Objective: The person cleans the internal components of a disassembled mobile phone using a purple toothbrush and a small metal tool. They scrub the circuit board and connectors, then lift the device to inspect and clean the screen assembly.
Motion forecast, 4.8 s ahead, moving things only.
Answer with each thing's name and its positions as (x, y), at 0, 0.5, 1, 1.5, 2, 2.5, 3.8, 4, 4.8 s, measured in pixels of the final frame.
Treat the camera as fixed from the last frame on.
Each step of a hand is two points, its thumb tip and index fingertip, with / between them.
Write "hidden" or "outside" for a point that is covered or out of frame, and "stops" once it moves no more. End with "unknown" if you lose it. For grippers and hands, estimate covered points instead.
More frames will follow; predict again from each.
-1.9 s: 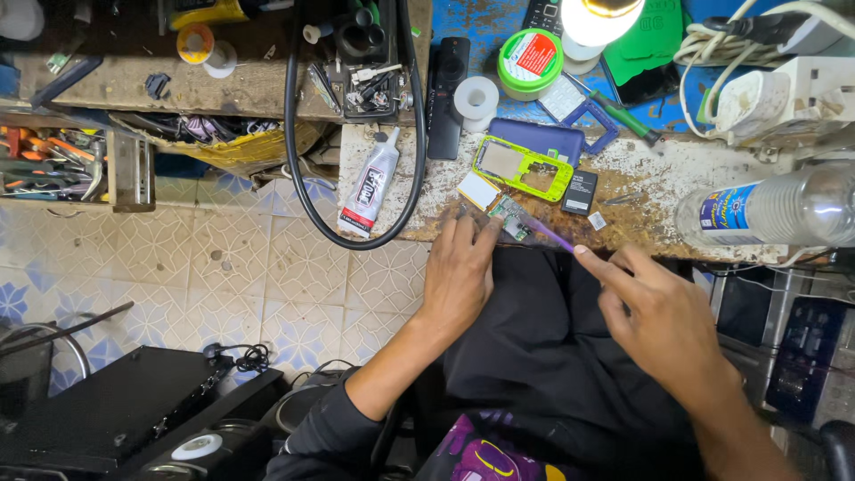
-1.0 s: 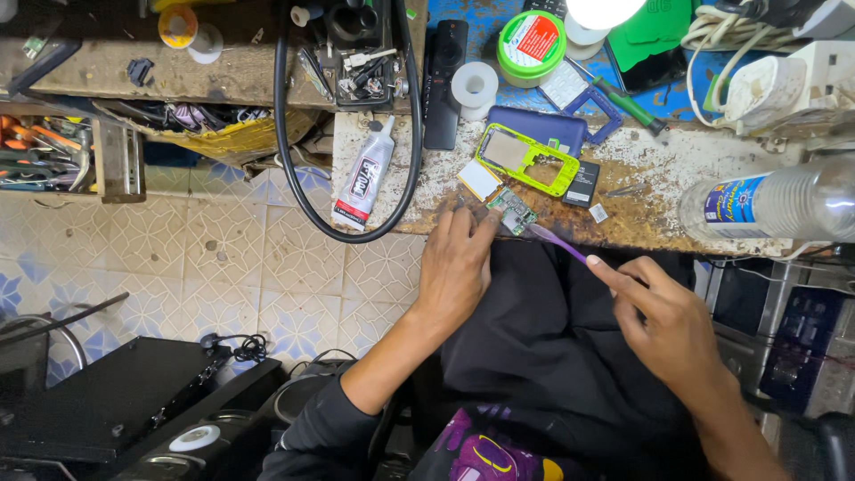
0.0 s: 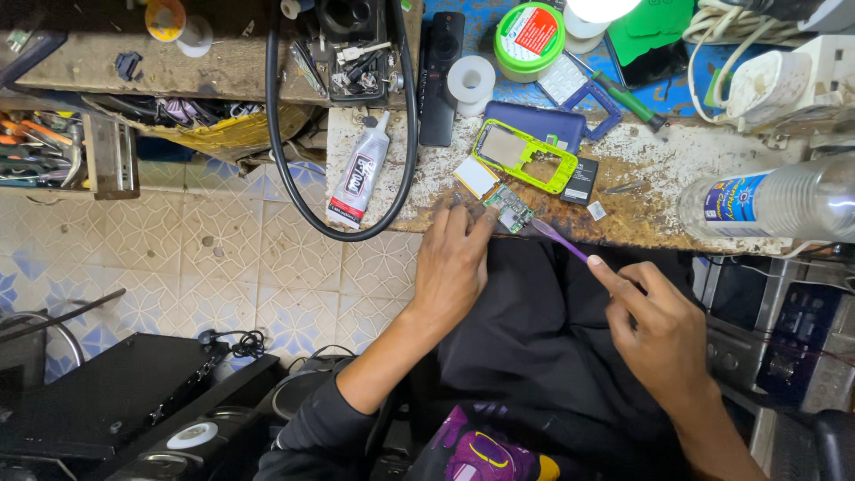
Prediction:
purple toothbrush: (586, 259) (573, 268) (569, 254) (575, 248) (574, 267) (574, 273) (555, 261) (575, 275) (553, 252)
right hand: (629, 295)/(593, 259) (610, 301)/(579, 266) (595, 290)/(575, 253) (600, 286)/(581, 247) (604, 295)/(581, 268) (610, 303)/(583, 275) (585, 294)/(559, 263) (604, 308)/(576, 276) (582, 285)/(556, 250)

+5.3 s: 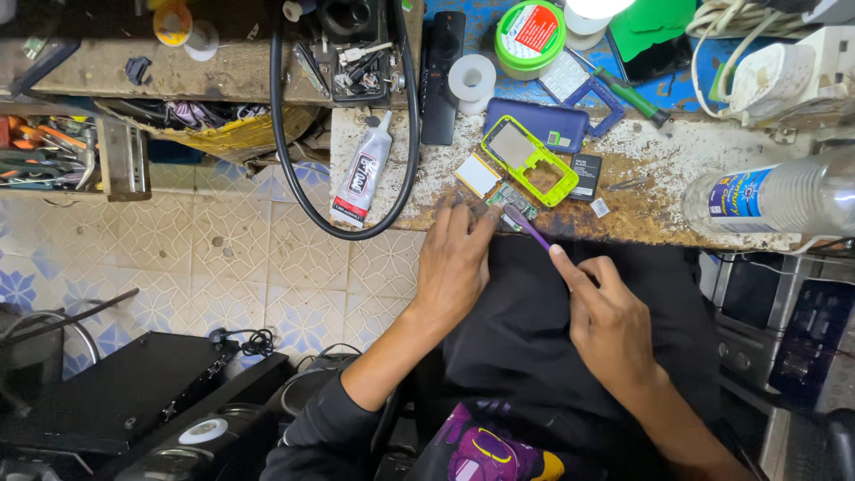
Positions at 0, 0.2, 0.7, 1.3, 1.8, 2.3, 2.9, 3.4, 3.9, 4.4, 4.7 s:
purple toothbrush: (550, 250) (561, 260) (562, 265) (569, 261) (576, 267) (567, 260) (581, 269) (585, 268) (572, 205) (544, 213) (532, 224)
right hand: (583, 286)/(556, 247) (595, 298)/(567, 259) (594, 301)/(567, 263) (608, 306)/(573, 260) (618, 305)/(581, 265) (602, 296)/(569, 259) (596, 292)/(574, 256) (602, 291)/(582, 257) (564, 228)/(546, 244) (536, 231)/(530, 243) (523, 236)/(519, 237)

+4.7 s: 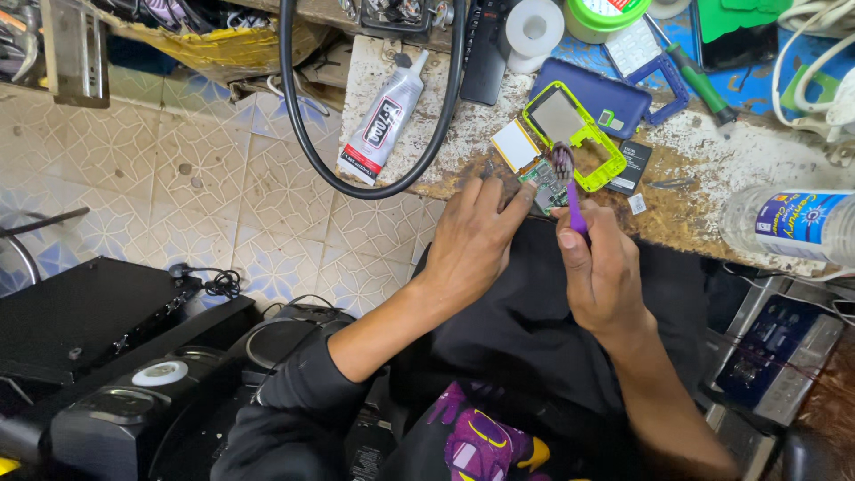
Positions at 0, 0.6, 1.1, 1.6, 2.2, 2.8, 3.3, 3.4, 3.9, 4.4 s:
purple toothbrush: (576, 214) (514, 255) (513, 258) (513, 258) (512, 265) (654, 213) (721, 149) (723, 152) (713, 157) (713, 157)
small metal blade: (672, 183) (672, 183) (672, 183) (672, 183) (672, 183) (672, 183) (672, 183) (672, 183) (644, 245) (571, 221)
right hand: (569, 228)/(558, 226) (503, 270)/(526, 263) (502, 269)/(524, 266) (504, 267)/(523, 261) (502, 272)/(520, 267) (625, 225)/(633, 220) (712, 206)/(695, 151) (681, 234)/(677, 179) (662, 238)/(649, 240) (571, 224)/(567, 211)

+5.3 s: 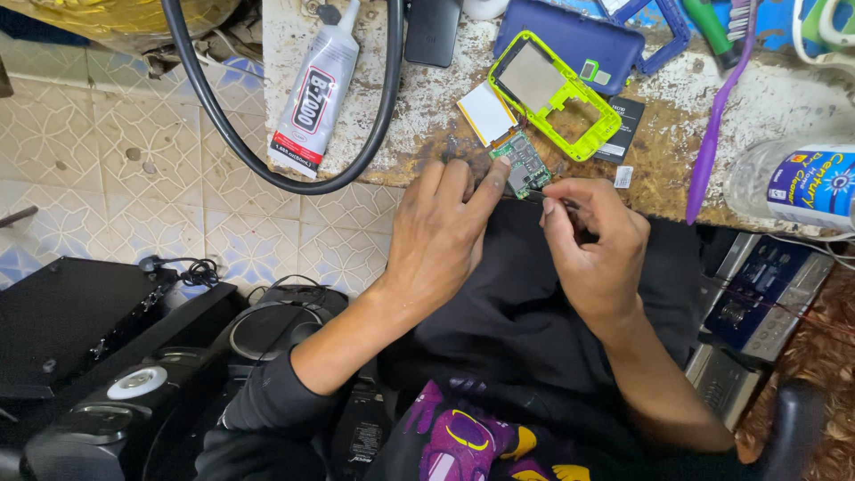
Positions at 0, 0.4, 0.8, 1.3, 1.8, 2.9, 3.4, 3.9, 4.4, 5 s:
purple toothbrush: (717, 110) (717, 110) (717, 110) (717, 110) (717, 110) (717, 110) (717, 110) (717, 110) (720, 107) (648, 238)
small metal blade: (549, 199) (547, 198) (547, 196) (545, 194) (544, 194) (543, 196) (556, 194) (649, 157) stops
lime green phone housing: (554, 95) (554, 95) (554, 95) (554, 95) (554, 95) (554, 95) (554, 95) (554, 95) (554, 95) (570, 111)
left hand: (478, 194)/(503, 164) (477, 196)/(502, 167) (475, 196)/(502, 167) (483, 194)/(502, 164) (507, 197)/(503, 164) (510, 197)/(502, 166) (511, 198)/(502, 166) (520, 205)/(504, 164) (523, 205)/(504, 164) (507, 203)/(503, 163)
right hand: (555, 198)/(548, 190) (550, 196)/(542, 191) (549, 194)/(535, 189) (547, 193)/(533, 188) (549, 189)/(532, 184) (549, 188)/(531, 184) (558, 191)/(543, 183) (669, 162)/(655, 152) (672, 189)/(710, 136) (639, 265)/(625, 262)

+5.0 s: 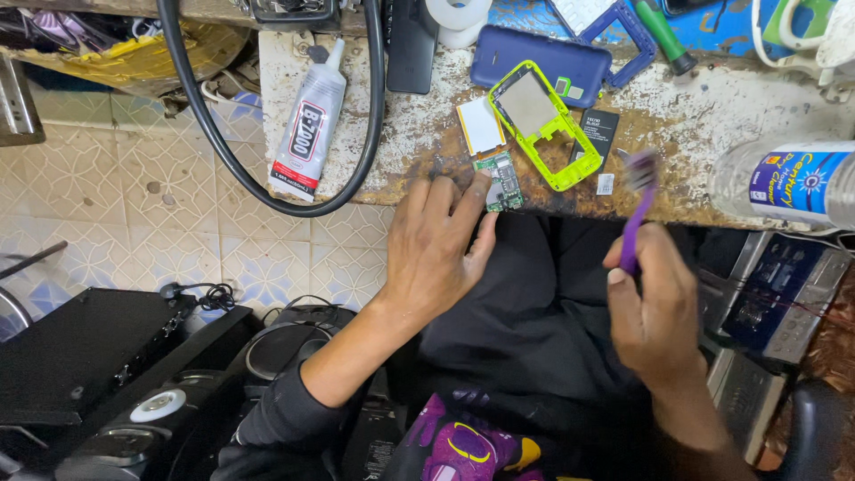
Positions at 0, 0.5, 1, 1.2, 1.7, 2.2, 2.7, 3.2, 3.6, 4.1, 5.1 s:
purple toothbrush: (631, 240) (585, 263) (568, 253) (555, 252) (567, 259) (562, 249) (561, 245) (558, 267) (549, 256) (560, 255) (541, 238)
right hand: (620, 267)/(610, 266) (593, 292)/(589, 250) (599, 296)/(569, 248) (580, 300)/(554, 250) (595, 305)/(570, 258) (593, 294)/(561, 241) (586, 283)/(559, 238) (570, 305)/(561, 265) (566, 290)/(550, 254) (575, 290)/(562, 253) (546, 267)/(535, 232)

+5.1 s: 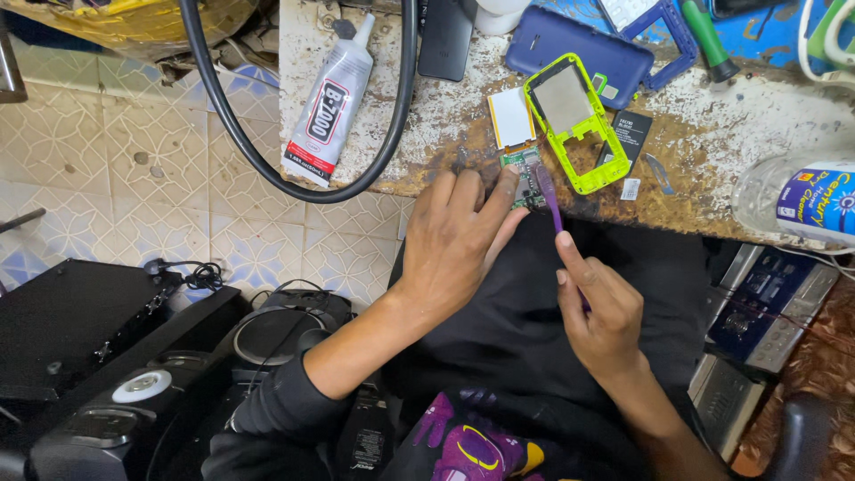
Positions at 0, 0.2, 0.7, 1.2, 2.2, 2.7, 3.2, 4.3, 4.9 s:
purple toothbrush: (562, 239) (559, 247) (565, 260) (574, 259) (579, 261) (591, 248) (619, 224) (611, 187) (607, 194)
lime green phone housing: (577, 123) (577, 123) (577, 123) (577, 123) (577, 123) (577, 123) (573, 131) (581, 153) (579, 150)
left hand: (523, 205)/(508, 173) (521, 204)/(509, 173) (518, 215)/(507, 174) (517, 212)/(507, 174) (514, 214)/(502, 175) (512, 213)/(500, 177) (504, 212)/(499, 173) (469, 212)/(495, 170) (458, 213)/(495, 170)
right hand: (564, 269)/(558, 233) (563, 279)/(557, 244) (573, 290)/(566, 257) (586, 296)/(574, 258) (597, 307)/(580, 259) (620, 300)/(583, 247) (635, 268)/(632, 212) (656, 191)/(596, 179) (663, 201)/(605, 184)

